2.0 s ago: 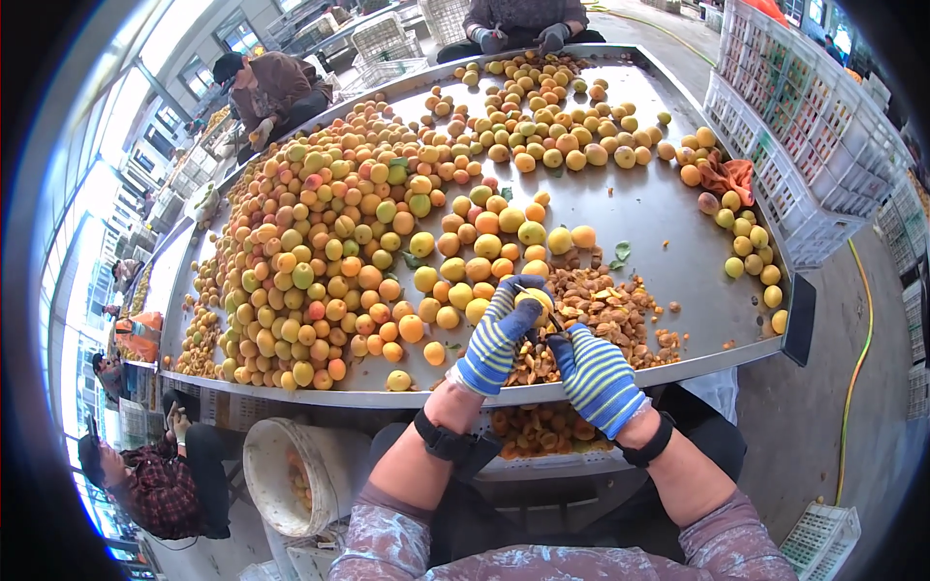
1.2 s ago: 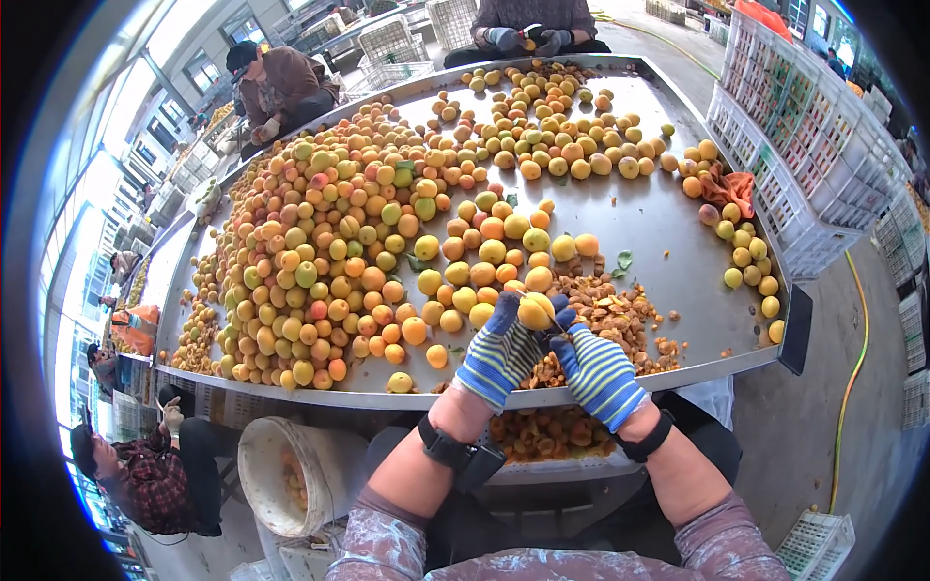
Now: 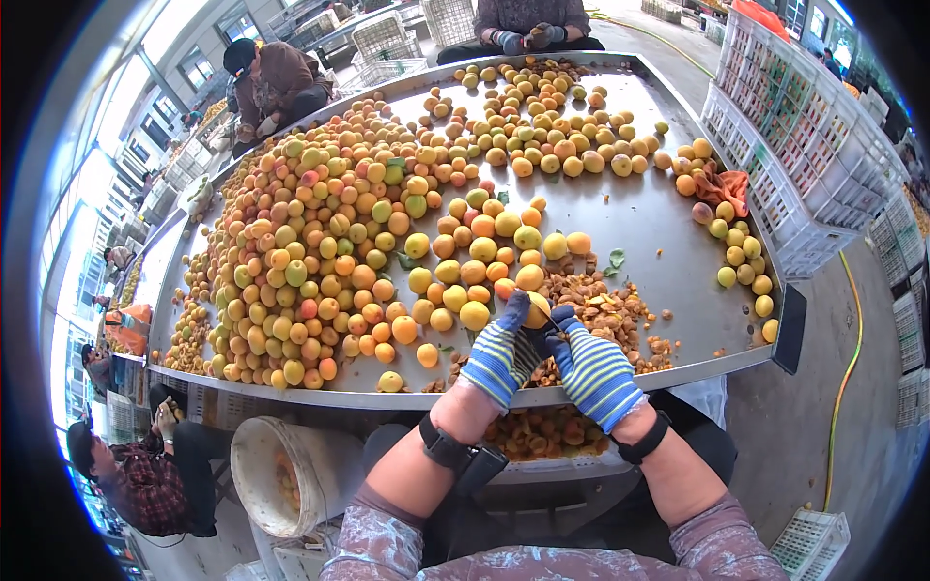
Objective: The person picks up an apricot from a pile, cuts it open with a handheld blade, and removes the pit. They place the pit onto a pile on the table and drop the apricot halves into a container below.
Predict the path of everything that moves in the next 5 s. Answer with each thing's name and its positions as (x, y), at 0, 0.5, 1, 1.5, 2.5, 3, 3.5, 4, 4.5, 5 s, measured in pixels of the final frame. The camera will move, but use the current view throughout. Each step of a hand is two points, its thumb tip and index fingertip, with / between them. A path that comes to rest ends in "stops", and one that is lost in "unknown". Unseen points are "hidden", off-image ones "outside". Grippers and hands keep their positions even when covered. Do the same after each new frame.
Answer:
curved knife with red handle: (557, 327) (556, 332) (562, 323) (574, 318) (574, 314) (677, 282) (668, 282) (646, 295) (582, 315) (597, 293)
yellow-orange apricot: (535, 311) (533, 313) (487, 300) (559, 341) (529, 331) (573, 367) (594, 373) (593, 366) (560, 352) hidden
left hand: (511, 290)/(547, 294) (544, 317)/(542, 298) (479, 295)/(498, 281) (548, 339)/(552, 299) (507, 305)/(526, 295) (565, 341)/(580, 321) (591, 340)/(599, 334) (582, 328)/(597, 335) (536, 298)/(567, 300) (573, 420)/(577, 403)
right hand: (555, 342)/(560, 319) (551, 343)/(549, 359) (556, 342)/(562, 346) (550, 352)/(553, 324) (553, 321)/(552, 321) (672, 258)/(651, 307) (647, 266)/(632, 290) (652, 266)/(644, 304) (561, 322)/(580, 308) (585, 303)/(600, 298)

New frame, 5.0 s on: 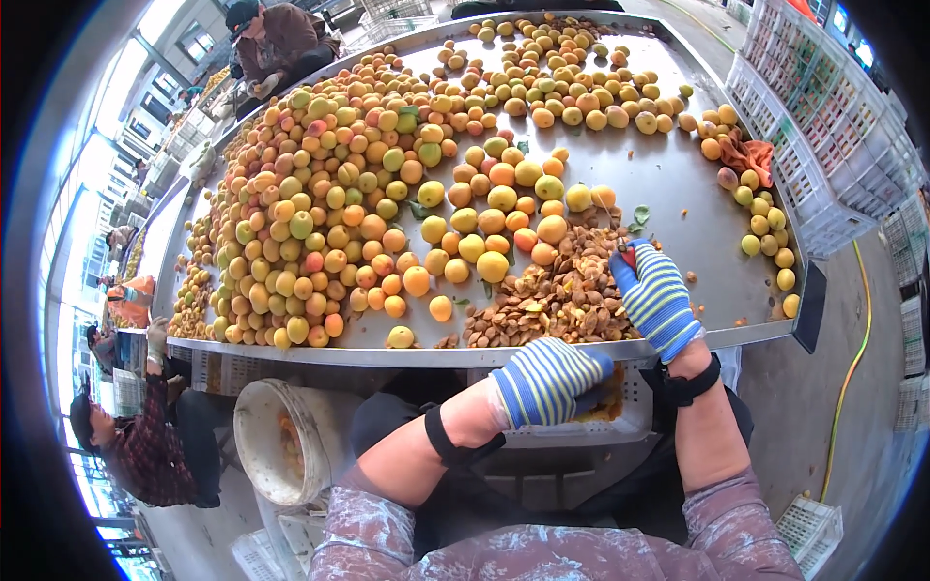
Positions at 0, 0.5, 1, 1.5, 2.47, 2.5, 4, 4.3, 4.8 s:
curved knife with red handle: (625, 250) (611, 240) (640, 237) (625, 240) (586, 267) (585, 267) (574, 283) stops
yellow apricot: (493, 266) (493, 266) (493, 266) (498, 276) (558, 278) (557, 278) (554, 263) stops
left hand: (597, 382)/(601, 365) (587, 327)/(587, 300) (586, 298)/(593, 284) (502, 288)/(497, 258) (551, 273)/(567, 251) (552, 274)/(567, 253) (552, 265)/(557, 227) (533, 240)/(564, 229) (528, 238)/(550, 228)
right hand: (613, 259)/(628, 255) (607, 246)/(581, 245) (637, 243)/(614, 239) (626, 245)/(603, 252) (583, 275)/(588, 280) (582, 277)/(589, 282) (572, 299)/(586, 301) (576, 294)/(588, 290) (573, 293)/(590, 293)

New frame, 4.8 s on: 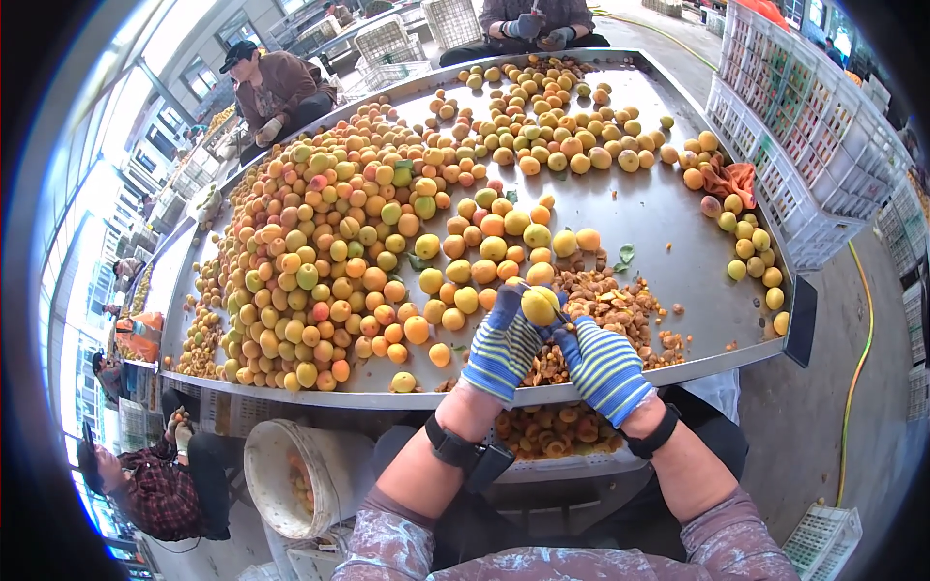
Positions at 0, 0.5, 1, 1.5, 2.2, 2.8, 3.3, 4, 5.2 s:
yellow apricot: (539, 305) (541, 311) (541, 308) (543, 311) (543, 311) (543, 308) (546, 302) (549, 308) (521, 292)
left hand: (513, 287)/(535, 274) (533, 299)/(543, 279) (551, 305)/(548, 282) (553, 306)/(555, 293) (554, 305)/(560, 295) (561, 318)/(523, 263) (566, 316)/(525, 252) (538, 301)/(551, 283) (513, 287)/(512, 255)
right hand: (559, 335)/(576, 333) (562, 339)/(575, 325) (566, 342)/(580, 334) (570, 342)/(577, 330) (562, 344)/(553, 347) (564, 340)/(570, 348) (567, 336)/(577, 338) (564, 334)/(576, 333) (563, 342)/(576, 345)

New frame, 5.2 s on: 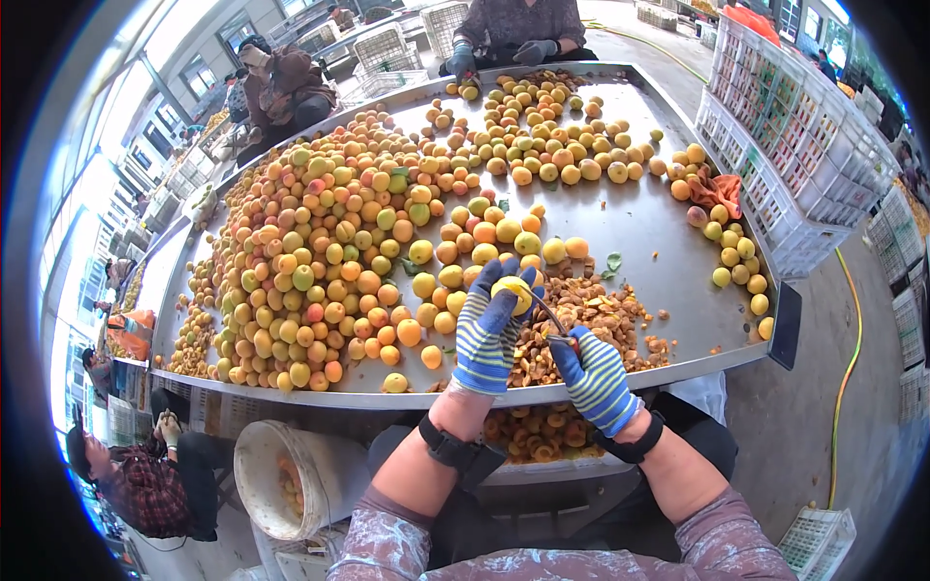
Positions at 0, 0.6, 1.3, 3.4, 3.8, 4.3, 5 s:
curved knife with red handle: (562, 333) (588, 305) (596, 306) (582, 317) (684, 275) (671, 288) (652, 296)
yellow apricot: (511, 295) (564, 332) (579, 328) (538, 328) (577, 363) (593, 372) (592, 373)
left hand: (504, 290)/(504, 260) (583, 357)/(551, 270) (566, 322)/(572, 316) (510, 301)/(532, 293) (565, 319)/(595, 347) (590, 336)/(600, 358) (581, 332)/(606, 353)
right hand: (552, 344)/(564, 348) (580, 320)/(566, 317) (576, 328)/(584, 309) (560, 316)/(569, 324) (677, 258)/(662, 307) (643, 273)/(632, 300) (653, 268)/(652, 315)

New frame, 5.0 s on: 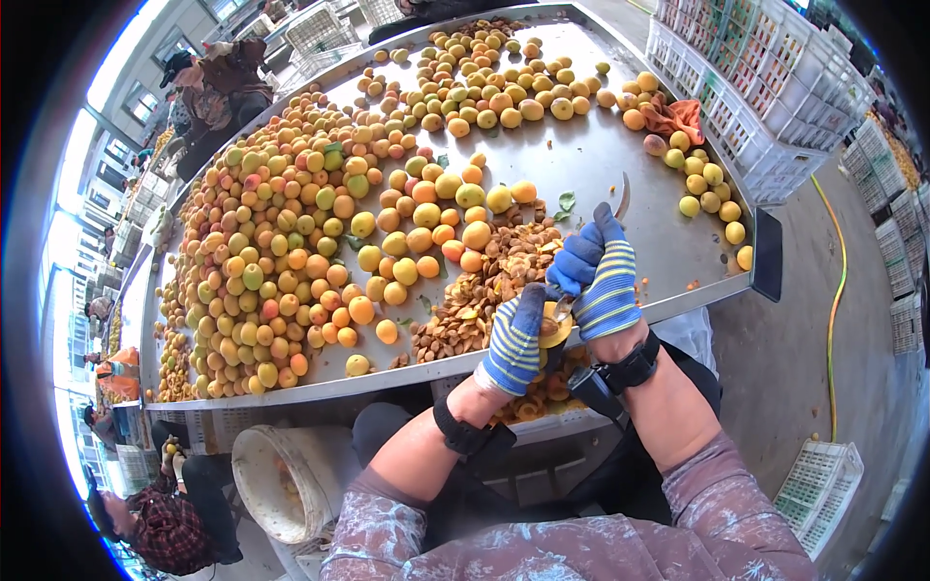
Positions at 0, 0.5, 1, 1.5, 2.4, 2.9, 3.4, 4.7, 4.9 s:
curved knife with red handle: (607, 232) (630, 216) (537, 240) (546, 234) (537, 250) (568, 231) (556, 242) (486, 174) (440, 201)
yellow apricot: (552, 325) (544, 306) (515, 276) (509, 260) (512, 286) (538, 264) (528, 373) hidden hidden
left hand: (532, 283)/(566, 301) (516, 267)/(551, 282) (498, 257)/(499, 252) (516, 276)/(499, 244) (489, 260)/(502, 257) (489, 264)/(488, 250) (521, 331)/(550, 343) (451, 294)/(411, 240) (445, 301)/(411, 242)
right hand: (605, 202)/(611, 253) (626, 189)/(623, 239) (520, 253)/(519, 265) (526, 247)/(528, 254) (526, 274)/(532, 274) (542, 253)/(550, 239) (539, 260)/(548, 264) (481, 186)/(487, 185) (438, 218)/(441, 210)

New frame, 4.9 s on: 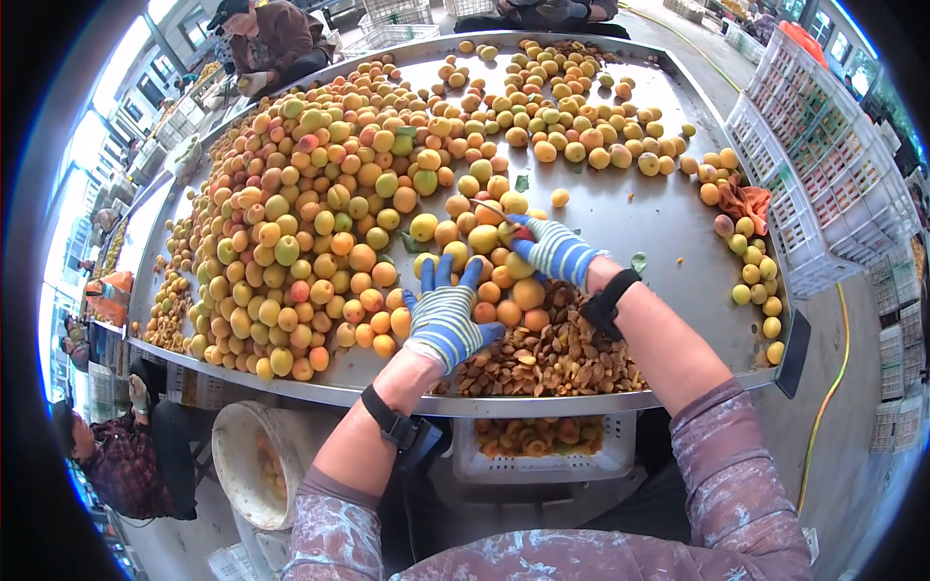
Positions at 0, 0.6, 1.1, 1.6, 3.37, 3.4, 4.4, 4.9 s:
curved knife with red handle: (514, 227) (606, 208) (888, 287) (830, 294) (577, 319) (580, 319) (586, 326) (573, 330)
orange apricot: (527, 293) (527, 293) (527, 293) (527, 293) (549, 329) (552, 328) (543, 309) (546, 310)
left hand: (497, 333)/(474, 263) (536, 351)/(539, 340) (693, 548)/(712, 528) (672, 531)/(680, 529) (527, 304)/(560, 313) (530, 304)/(562, 312) (521, 291)/(550, 292) (526, 292)/(550, 287)
right hand: (509, 245)/(510, 236) (605, 222)/(603, 204) (908, 269)/(868, 235) (876, 249)/(831, 247) (580, 338)/(578, 341) (582, 338)/(580, 341) (608, 323)/(594, 367) (576, 345)/(570, 353)

